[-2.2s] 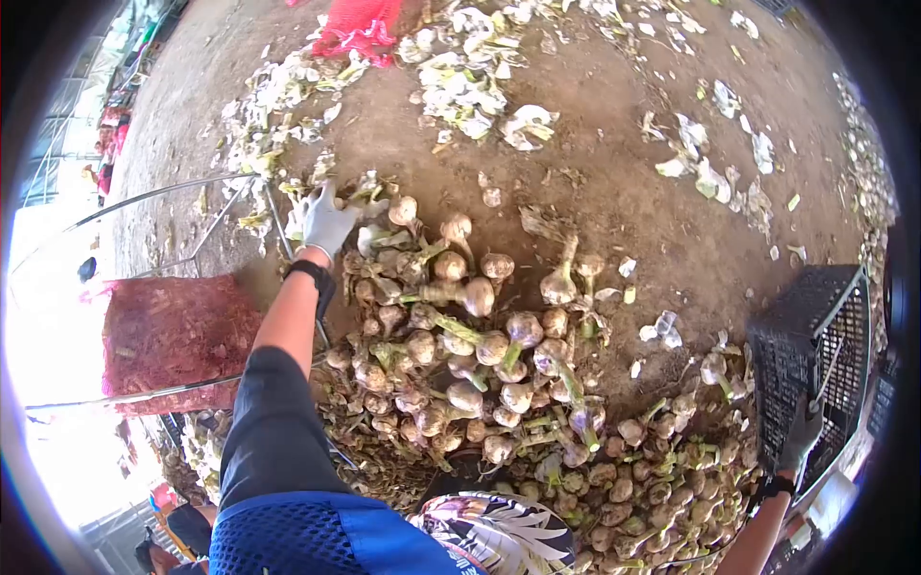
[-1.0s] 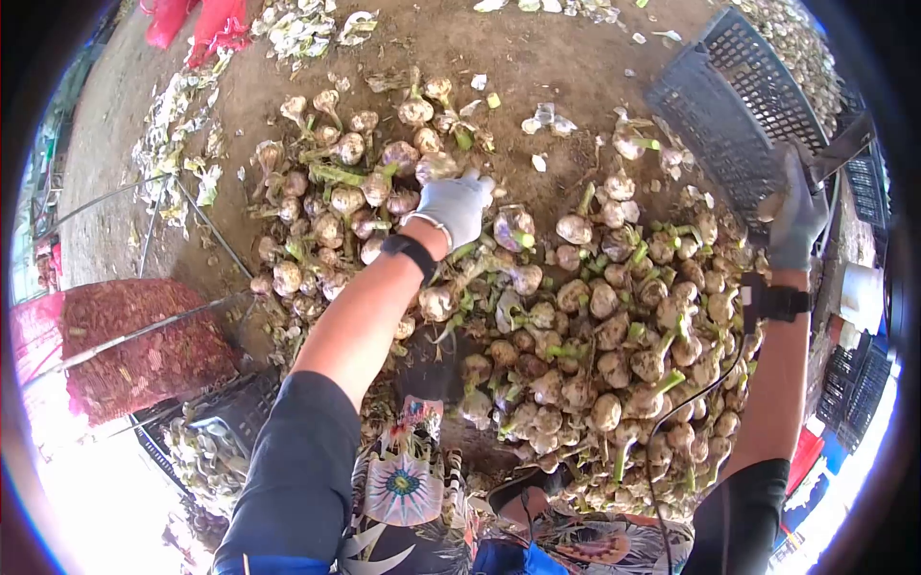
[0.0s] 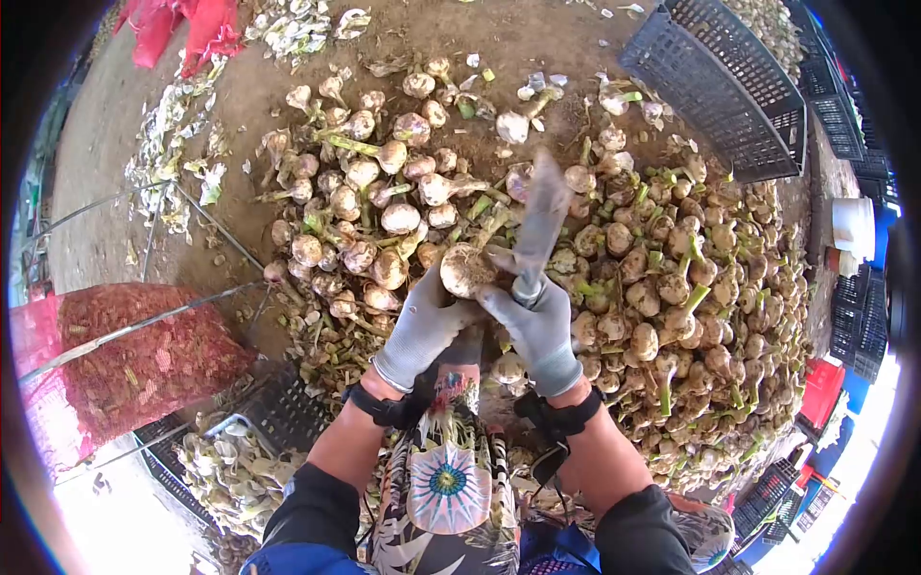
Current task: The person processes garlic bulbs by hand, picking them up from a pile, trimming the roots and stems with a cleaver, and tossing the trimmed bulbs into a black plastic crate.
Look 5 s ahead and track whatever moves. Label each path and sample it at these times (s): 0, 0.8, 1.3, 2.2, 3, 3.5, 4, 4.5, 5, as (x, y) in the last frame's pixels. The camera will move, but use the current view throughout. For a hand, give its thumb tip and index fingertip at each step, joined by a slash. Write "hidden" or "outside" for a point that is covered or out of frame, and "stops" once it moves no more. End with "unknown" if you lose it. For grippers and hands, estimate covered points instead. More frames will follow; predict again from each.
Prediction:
steel cleaver: (540, 223) (462, 307) (434, 349) (487, 253) (576, 266) (479, 289) (467, 298) (473, 272) (587, 265)
garlic bulb: (466, 269) (442, 304) (449, 305) (376, 294) hidden hidden hidden hidden hidden
garlic bulb: hidden (457, 261) (457, 261) (457, 261) (493, 266) (476, 280) (466, 315) (452, 281) hidden
garlic bulb: (512, 126) (512, 126) (512, 126) (512, 126) (512, 126) (512, 126) (512, 126) (512, 126) (526, 171)
left hand: (483, 306)/(477, 266) (468, 337)/(462, 286) (463, 338)/(459, 295) (331, 264)/(379, 252) (493, 291)/(496, 249) (482, 319)/(473, 270) (478, 368)/(474, 295) (448, 339)/(461, 334) (566, 145)/(595, 115)
right hand: (486, 291)/(492, 260) (506, 322)/(501, 298) (497, 344)/(489, 319) (469, 321)/(468, 312) (525, 312)/(523, 296) (508, 316)/(505, 294) (530, 321)/(524, 302) (499, 310)/(498, 291) (551, 318)/(551, 315)

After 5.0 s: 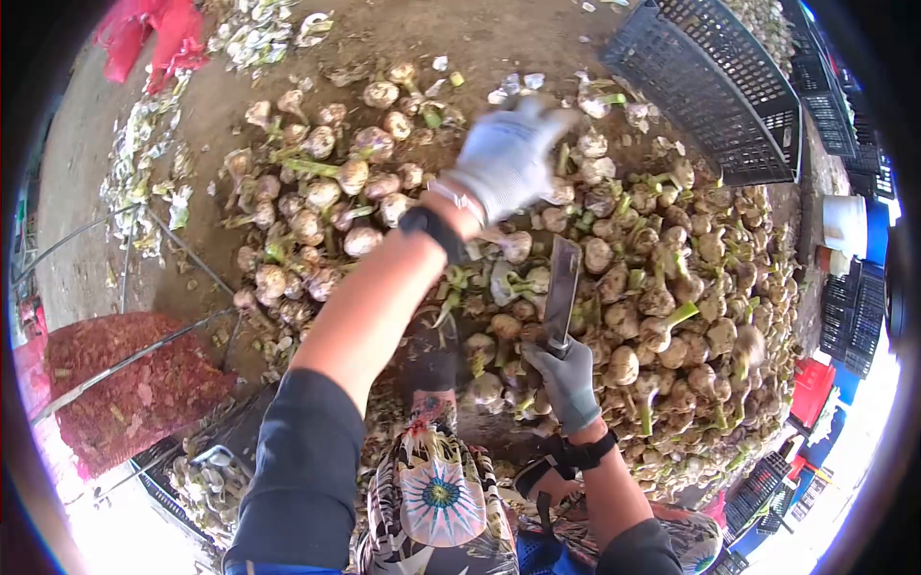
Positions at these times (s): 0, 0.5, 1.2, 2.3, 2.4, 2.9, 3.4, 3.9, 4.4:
steel cleaver: (561, 290) (597, 213) (420, 359) (533, 282) (555, 266) (531, 231) (411, 342) (415, 351) (423, 319)
garlic bulb: (498, 193) (504, 264) (431, 325) hidden hidden hidden hidden hidden hidden
garlic bulb: (397, 211) (397, 211) (397, 211) (397, 211) (405, 209) (456, 307) (435, 311) (430, 317) (406, 356)
left hand: (537, 162)/(571, 127) (531, 299)/(495, 228) (441, 362)/(429, 292) (470, 273)/(503, 254) (402, 238)/(426, 221) (471, 341)/(458, 274) (438, 355)/(432, 296) (433, 356)/(427, 300) (434, 404)/(421, 337)
right hand: (523, 348)/(523, 345) (533, 271)/(529, 252) (489, 358)/(478, 335) (518, 338)/(519, 325) (512, 324)/(514, 316) (483, 292)/(477, 288) (482, 355)/(473, 329) (481, 363)/(470, 334) (477, 348)/(477, 328)

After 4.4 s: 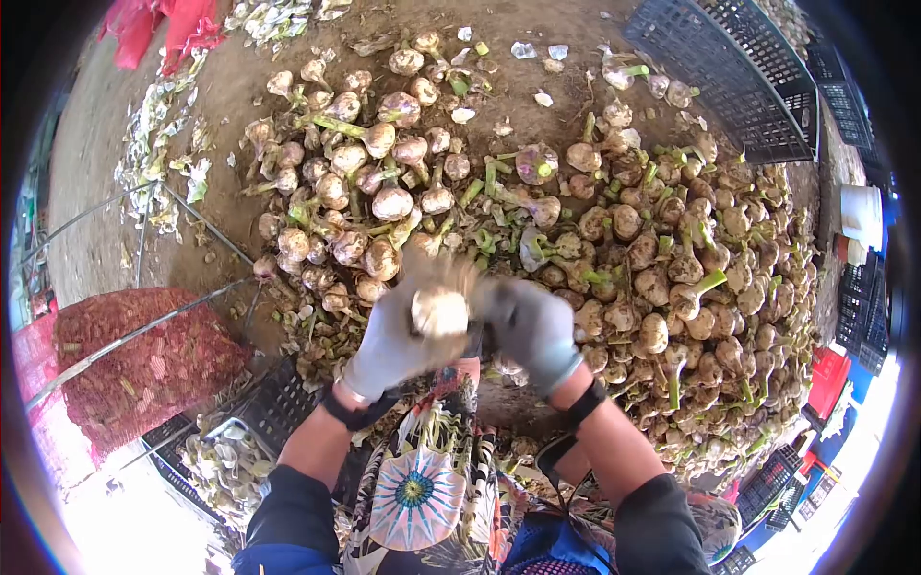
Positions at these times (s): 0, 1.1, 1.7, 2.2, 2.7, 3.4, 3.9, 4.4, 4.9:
steel cleaver: (453, 280) (582, 222) (434, 312) (518, 235) (508, 250) (549, 238) (533, 197) (544, 209) (489, 237)
garlic bulb: (437, 201) (480, 226) (464, 269) (467, 304) (608, 321) hidden hidden hidden hidden
garlic bulb: (424, 246) (424, 246) (424, 246) (424, 246) (424, 246) (444, 251) (473, 269) (475, 290) (468, 278)
left hand: (468, 361)/(455, 291) (498, 256)/(477, 206) (474, 309)/(466, 253) (486, 343)/(482, 286) (567, 343)/(586, 278) (434, 274)/(451, 242) (480, 301)/(478, 255) (483, 314)/(485, 274) (467, 311)/(463, 271)
right hand: (508, 310)/(508, 289) (519, 271)/(515, 256) (512, 314)/(502, 288) (538, 290)/(541, 271) (520, 321)/(511, 303) (520, 302)/(529, 293) (502, 272)/(502, 267) (497, 293)/(501, 271) (496, 301)/(503, 282)

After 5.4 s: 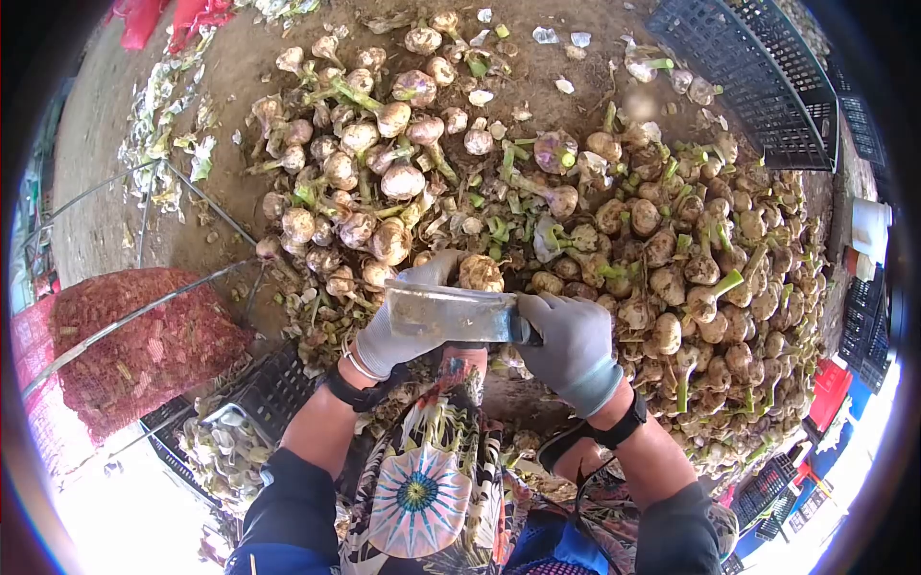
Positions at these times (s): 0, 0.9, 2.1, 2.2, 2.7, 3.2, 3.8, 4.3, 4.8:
steel cleaver: (453, 313) (522, 268) (448, 295) (430, 310) (447, 306) (444, 304) (606, 227) (588, 216) (573, 208)
garlic bulb: (481, 275) (445, 263) hidden hidden hidden hidden hidden hidden hidden
garlic bulb: (390, 240) (390, 240) (460, 264) (459, 268) (453, 270) (444, 275) (467, 272) (524, 304) (744, 331)
garlic bulb: (403, 181) (403, 181) (403, 181) (403, 181) (403, 181) (403, 181) (403, 181) (403, 181) (443, 193)
left hand: (478, 313)/(475, 265) (489, 324)/(509, 311) (470, 319)/(475, 257) (474, 320)/(464, 245) (471, 330)/(446, 246) (471, 330)/(441, 256) (497, 312)/(465, 234) (549, 366)/(571, 274) (459, 221)/(432, 176)
right hand: (520, 336)/(524, 314) (523, 326)/(526, 312) (497, 313)/(501, 285) (498, 327)/(497, 303) (502, 319)/(503, 287) (472, 336)/(485, 291) (505, 285)/(499, 258) (508, 308)/(512, 304) (521, 266)/(520, 252)

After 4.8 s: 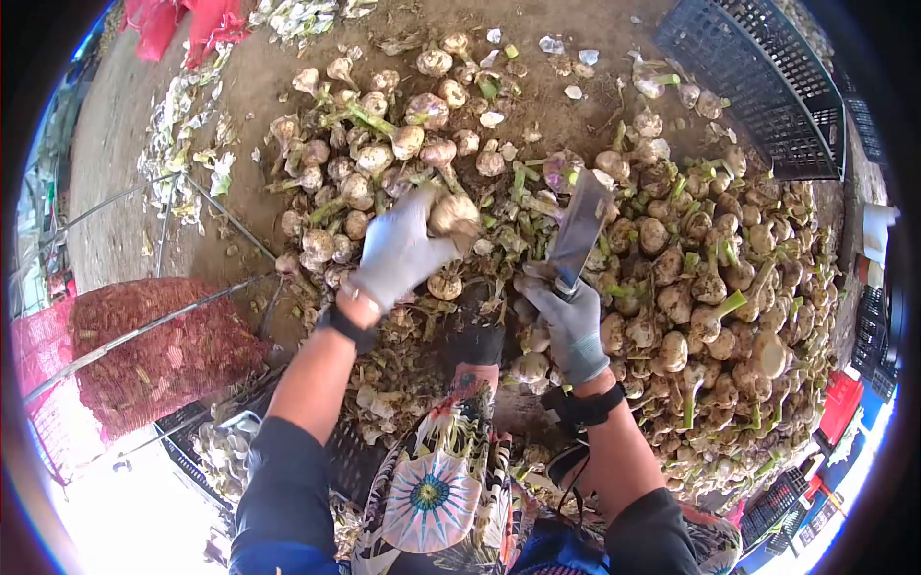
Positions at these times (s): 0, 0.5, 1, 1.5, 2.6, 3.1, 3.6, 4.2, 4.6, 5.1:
steel cleaver: (580, 230) (479, 275) (458, 302) (577, 246) (530, 246) (423, 347) (539, 250) (494, 271) (599, 246) (555, 232)
garlic bulb: (453, 217) (465, 274) (476, 282) (473, 302) hidden hidden hidden hidden hidden hidden
garlic bulb: (410, 258) (410, 258) (410, 258) (410, 258) (455, 289) (455, 297) (471, 359) (443, 309) hidden hidden
garlic bulb: hidden hidden hidden (391, 290) (391, 290) (391, 290) (391, 290) (391, 290) (385, 285) (464, 311)
left hand: (469, 243)/(443, 200) (486, 305)/(477, 251) (494, 338)/(484, 262) (479, 286)/(469, 266) (454, 317)/(450, 263) (456, 323)/(447, 270) (482, 376)/(482, 315) (464, 327)/(464, 282) (415, 312)/(416, 271) (459, 297)/(453, 294)
right hand: (529, 287)/(529, 273) (521, 306)/(523, 285) (530, 310)/(537, 295) (504, 303)/(501, 285) (490, 310)/(491, 280) (504, 353)/(494, 318) (540, 313)/(541, 298) (519, 317)/(523, 299) (549, 305)/(552, 296) (492, 290)/(488, 269)

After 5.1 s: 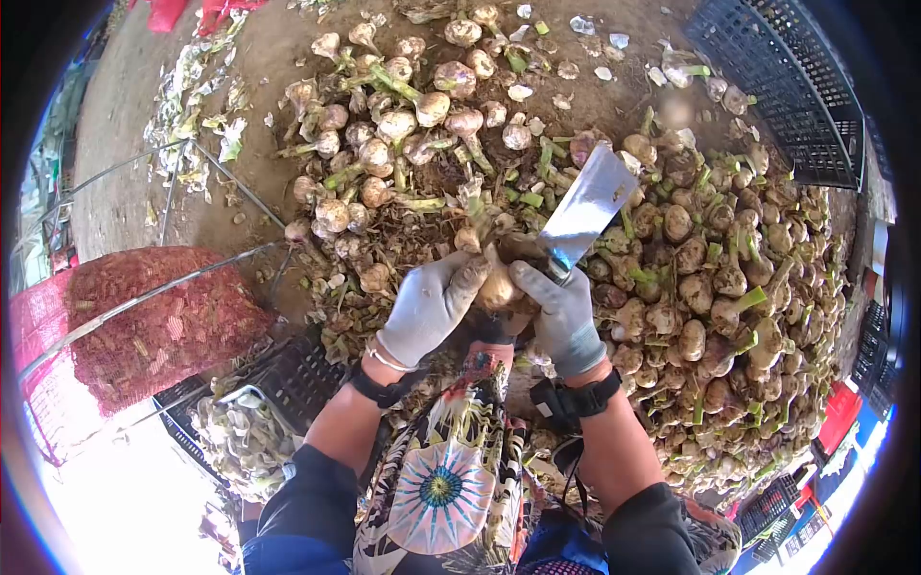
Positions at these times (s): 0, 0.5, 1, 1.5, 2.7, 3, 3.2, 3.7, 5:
steel cleaver: (589, 208) (496, 273) (484, 310) (475, 316) (613, 234) (582, 220) (583, 207) (480, 302) (579, 235)
garlic bulb: (494, 283) (482, 268) (488, 276) (474, 293) hidden hidden hidden hidden hidden
garlic bulb: (469, 240) (469, 240) (469, 240) (469, 240) (473, 258) (499, 274) (498, 274) (494, 269) hidden
left hand: (486, 269)/(477, 267) (490, 296)/(485, 245) (493, 325)/(486, 262) (478, 335)/(466, 285) (496, 284)/(487, 239) (484, 297)/(491, 242) (495, 306)/(496, 240) (495, 317)/(486, 256) (524, 293)/(522, 251)
right hand: (521, 263)/(516, 242) (531, 292)/(535, 270) (541, 319)/(535, 290) (506, 330)/(514, 296) (566, 288)/(567, 281) (530, 274)/(527, 261) (524, 266)/(520, 250) (545, 315)/(541, 286) (562, 291)/(560, 280)

